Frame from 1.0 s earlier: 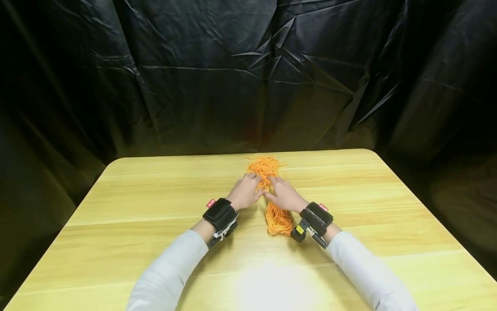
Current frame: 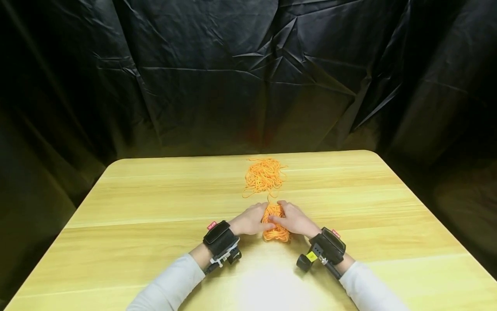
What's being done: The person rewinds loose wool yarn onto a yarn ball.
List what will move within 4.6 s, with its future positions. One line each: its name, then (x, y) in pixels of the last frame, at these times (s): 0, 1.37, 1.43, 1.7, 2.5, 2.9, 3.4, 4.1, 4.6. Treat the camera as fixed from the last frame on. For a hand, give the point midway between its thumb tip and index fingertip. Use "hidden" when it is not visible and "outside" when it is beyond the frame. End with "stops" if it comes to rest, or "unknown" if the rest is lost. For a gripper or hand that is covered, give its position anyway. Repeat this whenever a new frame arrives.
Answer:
orange yarn ball: (275, 222) (261, 173) (260, 169) (244, 157) (225, 163) (249, 166) (239, 173) (257, 174) (252, 170)
loose orange yarn pile: (264, 175) hidden hidden (265, 174) (277, 193) (281, 189) (276, 196) (275, 198) (278, 194)
left hand: (266, 215) (259, 175) (257, 171) (242, 161) (225, 166) (247, 168) (235, 173) (251, 172) (246, 166)
right hand: (268, 210) (262, 167) (257, 173) (255, 193) (297, 209) (242, 199) (276, 188) (256, 175) (244, 196)

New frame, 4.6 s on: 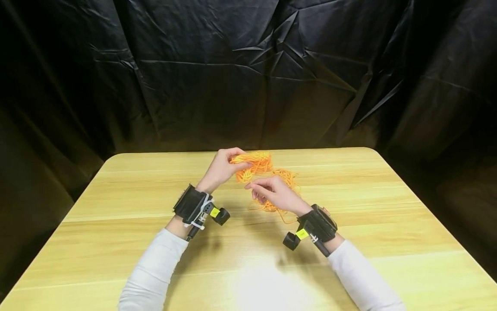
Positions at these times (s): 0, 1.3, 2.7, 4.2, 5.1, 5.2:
orange yarn ball: (252, 166) (257, 171) (209, 146) (258, 173) (250, 164) (250, 166)
loose orange yarn pile: (278, 190) hidden hidden (276, 198) stops
left hand: (246, 162) (251, 167) (202, 143) (254, 170) (245, 160) (246, 163)

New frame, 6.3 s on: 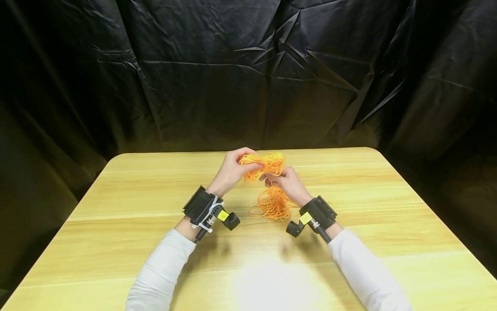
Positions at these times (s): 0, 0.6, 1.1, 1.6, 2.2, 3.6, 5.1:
orange yarn ball: (262, 166) (257, 165) (261, 178) (264, 174) (255, 165) (264, 172) (263, 181)
left hand: (256, 161) (251, 162) (257, 173) (257, 170) (248, 160) (257, 169) (258, 178)
right hand: (259, 175) (252, 183) (259, 165) (262, 173) (251, 187) (263, 171) (265, 159)

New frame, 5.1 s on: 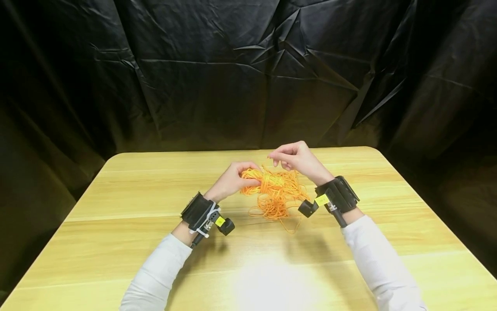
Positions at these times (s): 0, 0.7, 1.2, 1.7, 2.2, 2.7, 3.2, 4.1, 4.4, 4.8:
orange yarn ball: (262, 181) (260, 169) (254, 167) (260, 175) (261, 170) (254, 165) (258, 175) (259, 168) (255, 166) (254, 168)
left hand: (257, 178) (254, 164) (248, 164) (257, 169) (255, 166) (248, 162) (256, 169) (252, 165) stops
right hand: (264, 158) (251, 181) (255, 179) (263, 153) (261, 174) (250, 187) (259, 165) (253, 185) (247, 191) (253, 177)

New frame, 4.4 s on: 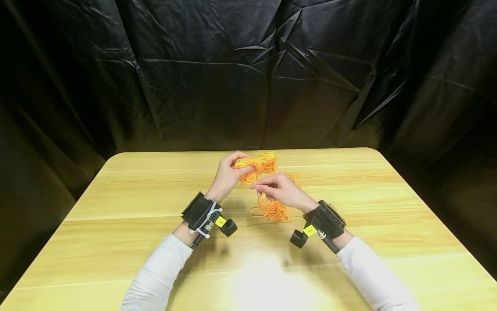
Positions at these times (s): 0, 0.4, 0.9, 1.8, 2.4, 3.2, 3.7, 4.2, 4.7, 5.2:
orange yarn ball: (256, 167) (255, 169) (261, 177) (257, 166) (253, 161) (254, 165) (252, 162) (250, 166) (255, 179) (253, 177)
left hand: (249, 163) (249, 166) (257, 172) (250, 161) (244, 157) (247, 158) (243, 154) (244, 157) (252, 171) (251, 166)
right hand: (248, 191) (254, 178) (263, 157) (259, 176) (250, 186) (262, 171) (257, 180) (259, 177) (265, 160) (251, 162)

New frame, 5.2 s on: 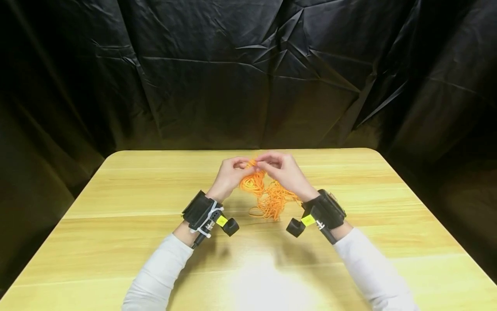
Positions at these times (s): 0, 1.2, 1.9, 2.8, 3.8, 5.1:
orange yarn ball: (253, 176) (252, 169) (259, 183) (249, 167) (259, 185) (252, 170)
left hand: (251, 165) (248, 159) (254, 175) (241, 157) (257, 177) (243, 160)
right hand: (252, 161) (255, 184) (259, 159) (247, 193) (258, 168) (247, 201)

